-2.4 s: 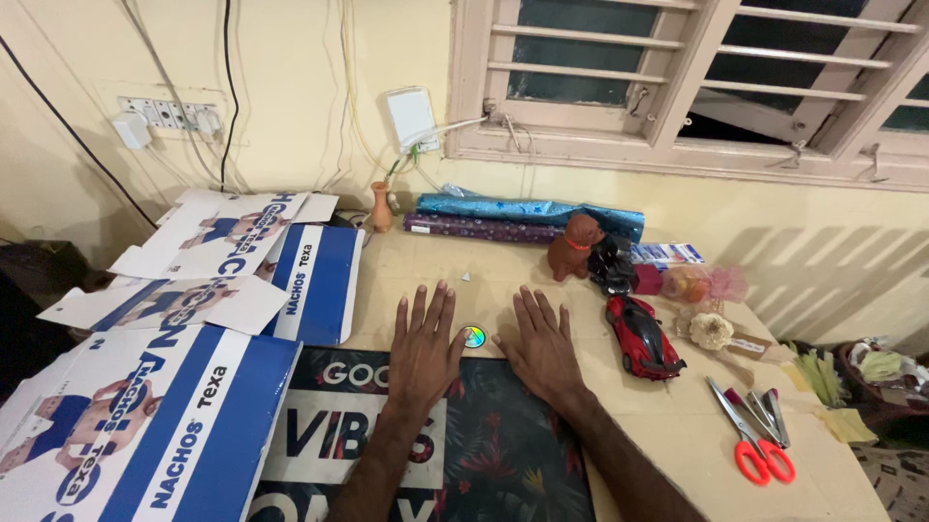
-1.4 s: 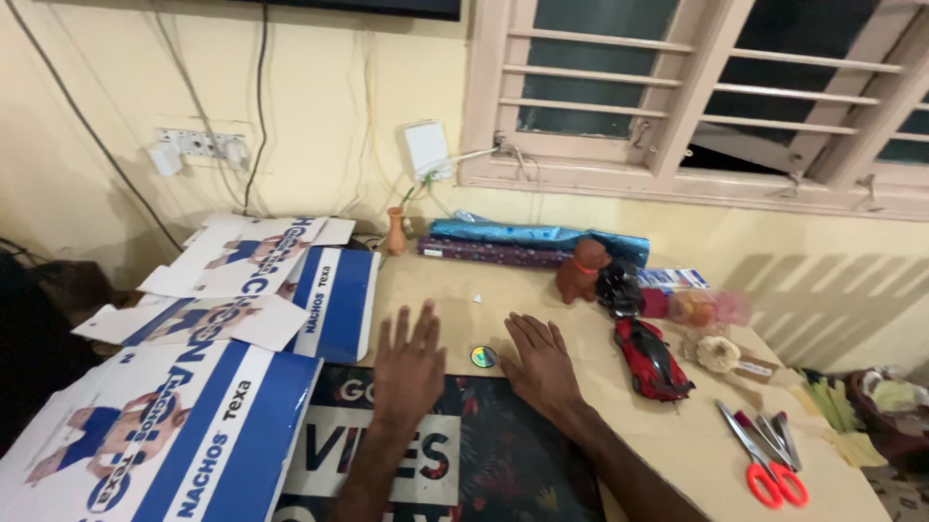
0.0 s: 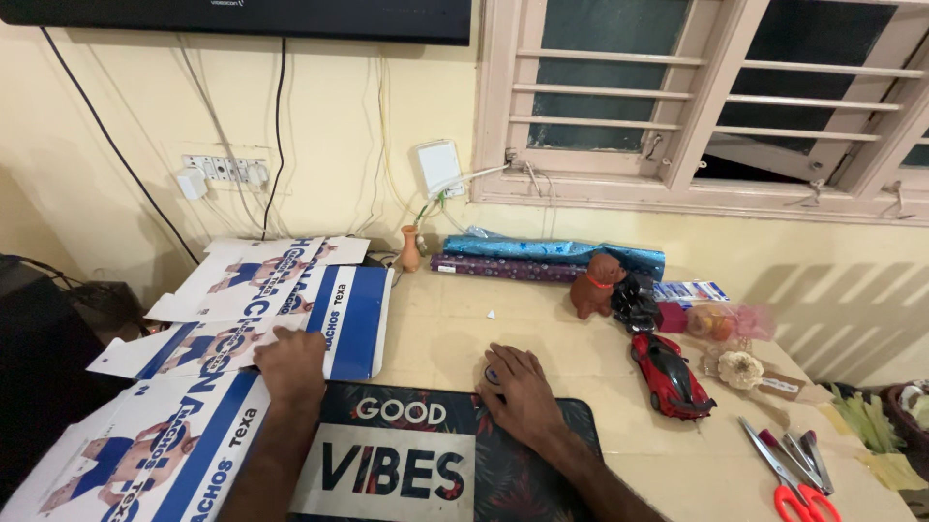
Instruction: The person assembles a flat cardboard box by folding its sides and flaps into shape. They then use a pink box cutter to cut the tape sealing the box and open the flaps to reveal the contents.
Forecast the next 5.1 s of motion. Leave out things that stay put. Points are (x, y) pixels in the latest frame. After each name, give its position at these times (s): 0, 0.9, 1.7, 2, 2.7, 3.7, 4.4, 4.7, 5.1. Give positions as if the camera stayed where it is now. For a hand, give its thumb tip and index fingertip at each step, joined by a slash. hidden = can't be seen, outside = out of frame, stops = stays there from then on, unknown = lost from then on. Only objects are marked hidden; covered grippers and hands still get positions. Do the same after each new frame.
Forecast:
blue and white printed cardboard box with brown reverse: (181, 421) (244, 331) (485, 299) (534, 268) (632, 310) (527, 360) (434, 372) (419, 391) (424, 393)
left hand: (307, 361)/(308, 351) (241, 161)/(197, 91) (279, 79)/outside (248, 84)/(245, 24) (314, 68)/(312, 121) (331, 297)/(328, 291) (224, 294)/(202, 293) (217, 299)/(184, 295) (246, 287)/(222, 273)
right hand: (483, 389)/(491, 355) (466, 409)/(472, 371) (496, 411)/(505, 383) (614, 371)/(600, 302) (810, 165)/(809, 123) (707, 217)/(718, 166) (566, 290)/(597, 241) (551, 315)/(544, 291) (602, 360)/(592, 339)

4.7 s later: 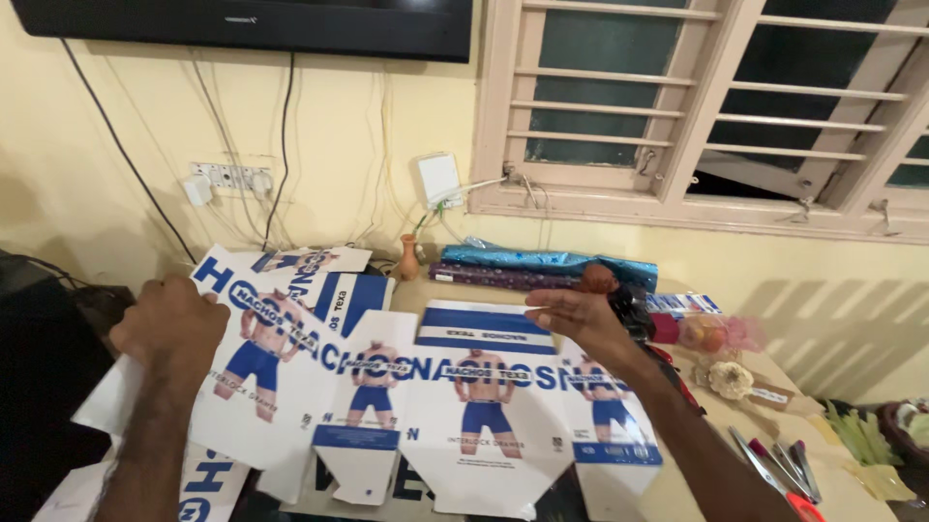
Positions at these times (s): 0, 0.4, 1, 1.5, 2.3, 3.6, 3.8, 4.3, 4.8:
blue and white printed cardboard box with brown reverse: (414, 394) (418, 398) (453, 387) (499, 369) (517, 353) (495, 355) (497, 344) (482, 338) (487, 339)
left hand: (217, 304)/(186, 299) (247, 293)/(223, 279) (384, 221)/(375, 200) (540, 252)/(530, 236) (435, 439)/(445, 321) (425, 443)/(422, 334) (439, 438)/(420, 329) (456, 419)/(374, 355) (421, 454)/(388, 358)
right hand: (544, 323)/(537, 300) (592, 367)/(583, 347) (489, 408)/(477, 377) (598, 316)/(551, 265) (613, 313)/(599, 292) (569, 370)/(568, 328) (573, 344)/(580, 299) (556, 306)/(557, 271) (572, 301)/(563, 278)

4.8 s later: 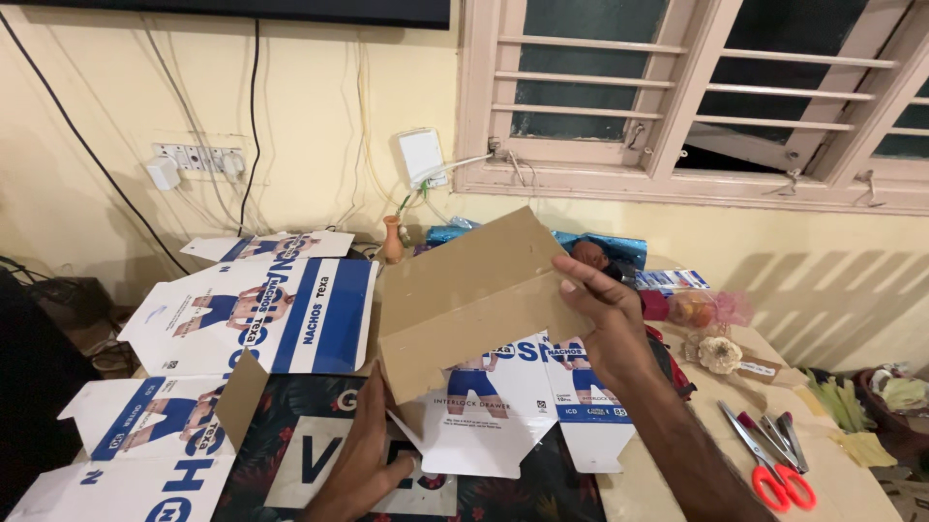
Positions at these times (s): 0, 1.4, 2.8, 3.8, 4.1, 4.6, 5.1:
blue and white printed cardboard box with brown reverse: (476, 331) (477, 335) (462, 338) (454, 327) (461, 332) (485, 359) (489, 354)
left hand: (410, 453)/(371, 354) (405, 379)/(356, 349) (396, 398)/(404, 328) (427, 442)/(375, 377) (449, 453)/(385, 377) (415, 429)/(410, 356) (421, 423)/(441, 341)
right hand: (566, 288)/(556, 264) (578, 340)/(556, 296) (541, 387)/(543, 378) (498, 390)/(505, 361) (515, 392)/(525, 363) (499, 456)/(500, 434) (502, 439)/(503, 431)

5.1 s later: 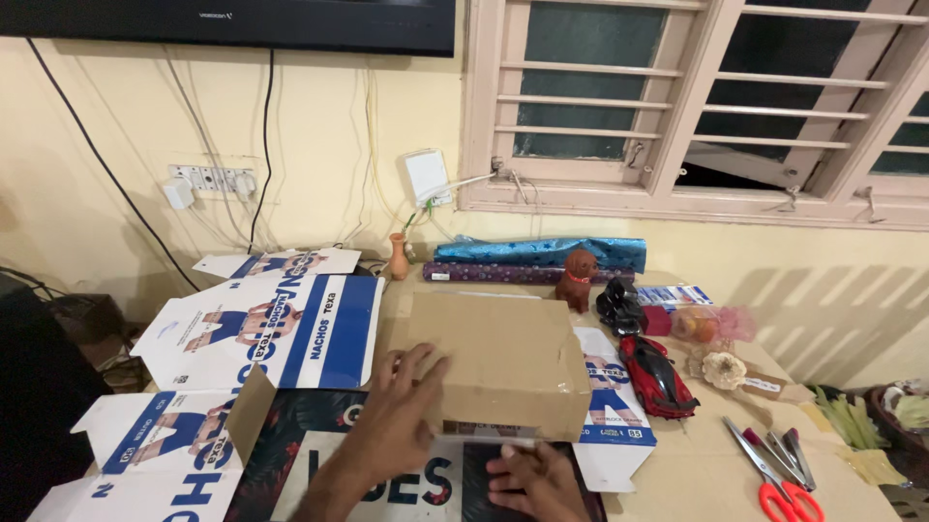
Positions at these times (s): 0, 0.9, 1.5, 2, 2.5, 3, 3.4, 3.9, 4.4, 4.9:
blue and white printed cardboard box with brown reverse: (491, 367) (476, 349) (478, 350) (480, 343) (481, 351) (479, 347) (482, 340) (484, 346) (476, 343) (477, 342)
left hand: (425, 434)/(444, 353) (403, 420)/(423, 355) (410, 415)/(421, 353) (419, 422)/(415, 349) (451, 420)/(429, 355) (463, 404)/(422, 341) (464, 391)/(423, 339) (466, 390)/(418, 341) (453, 385)/(388, 334) (455, 383)/(385, 359)
right hand: (505, 453)/(505, 444) (511, 405)/(533, 404) (520, 420)/(527, 410) (523, 409)/(533, 407) (523, 400)/(528, 390) (553, 384)/(553, 362) (563, 370)/(555, 358) (565, 388)/(563, 367) (554, 406)/(548, 381) (521, 409)/(524, 382)

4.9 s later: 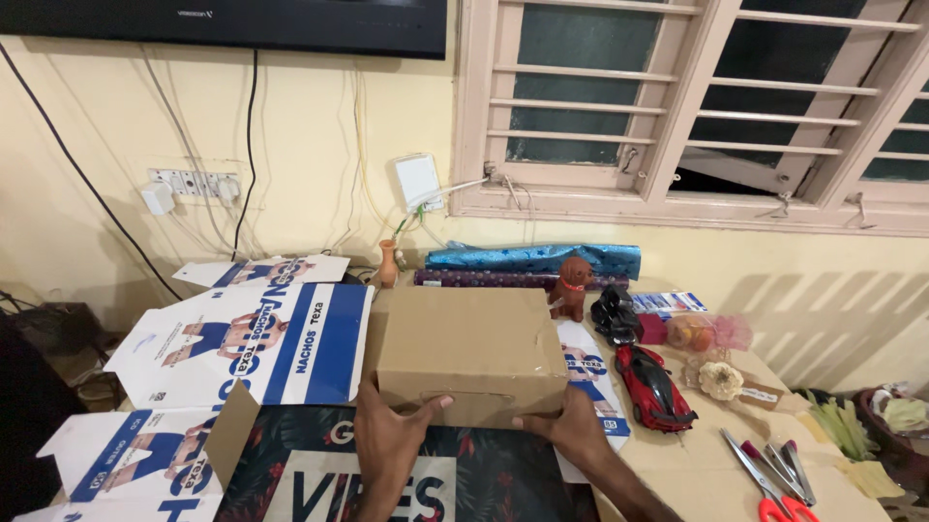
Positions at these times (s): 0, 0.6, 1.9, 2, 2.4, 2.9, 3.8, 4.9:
pink and silver stapler: (780, 467) (780, 467) (780, 467) (780, 467) (778, 473) (741, 380) (600, 399) (561, 434)
left hand: (449, 400)/(376, 374) (491, 393)/(451, 334) (492, 405)/(456, 344) stops
right hand: (517, 425)/(520, 396) (527, 421)/(526, 400) (611, 412)/(608, 385) (662, 403)/(662, 378) (781, 466)/(788, 466) (746, 404)/(740, 400) (597, 417)/(594, 409) (581, 461)/(569, 443)

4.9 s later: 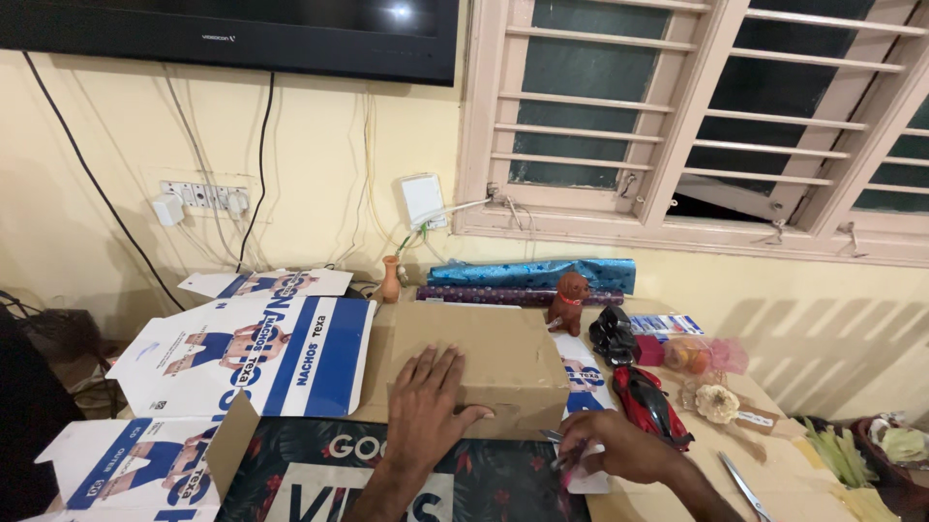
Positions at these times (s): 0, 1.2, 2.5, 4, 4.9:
pink and silver stapler: (560, 448) (547, 444) (543, 436) (539, 436) (532, 424)
right hand: (579, 477)/(568, 459) (552, 461)/(529, 418) (543, 442)/(529, 422) (534, 444)/(525, 426) (526, 429)/(520, 419)

